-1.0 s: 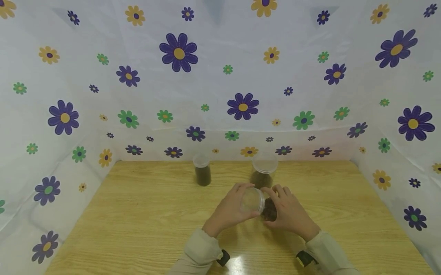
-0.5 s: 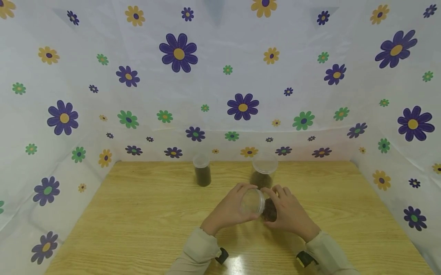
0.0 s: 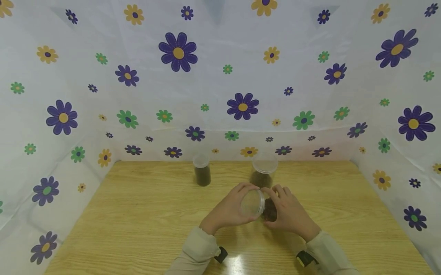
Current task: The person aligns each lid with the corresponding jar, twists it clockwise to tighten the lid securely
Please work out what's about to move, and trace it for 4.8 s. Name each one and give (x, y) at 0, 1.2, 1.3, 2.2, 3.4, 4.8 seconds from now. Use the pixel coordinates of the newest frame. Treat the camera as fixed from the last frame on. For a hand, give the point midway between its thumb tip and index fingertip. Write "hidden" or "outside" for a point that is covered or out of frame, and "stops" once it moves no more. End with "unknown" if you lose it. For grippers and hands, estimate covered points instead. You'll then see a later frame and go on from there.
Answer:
clear round plastic lid: (252, 202) (252, 202) (252, 202) (253, 202) (253, 202) (269, 196)
left hand: (249, 199) (249, 196) (249, 197) (250, 198) (251, 200) (258, 195)
right hand: (253, 202) (253, 202) (253, 202) (254, 202) (253, 203) (266, 197)

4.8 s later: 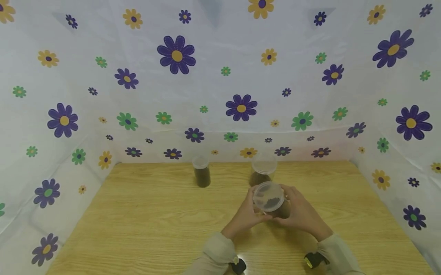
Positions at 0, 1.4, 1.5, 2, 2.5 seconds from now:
clear wide jar with dark contents: (274, 205) (303, 205) (305, 205) (312, 201) (319, 199)
clear round plastic lid: (268, 196) (306, 194) (308, 193) (316, 189) (324, 187)
left hand: (257, 196) (285, 196) (287, 195) (294, 193) (298, 191)
right hand: (265, 198) (294, 197) (297, 196) (305, 194) (312, 192)

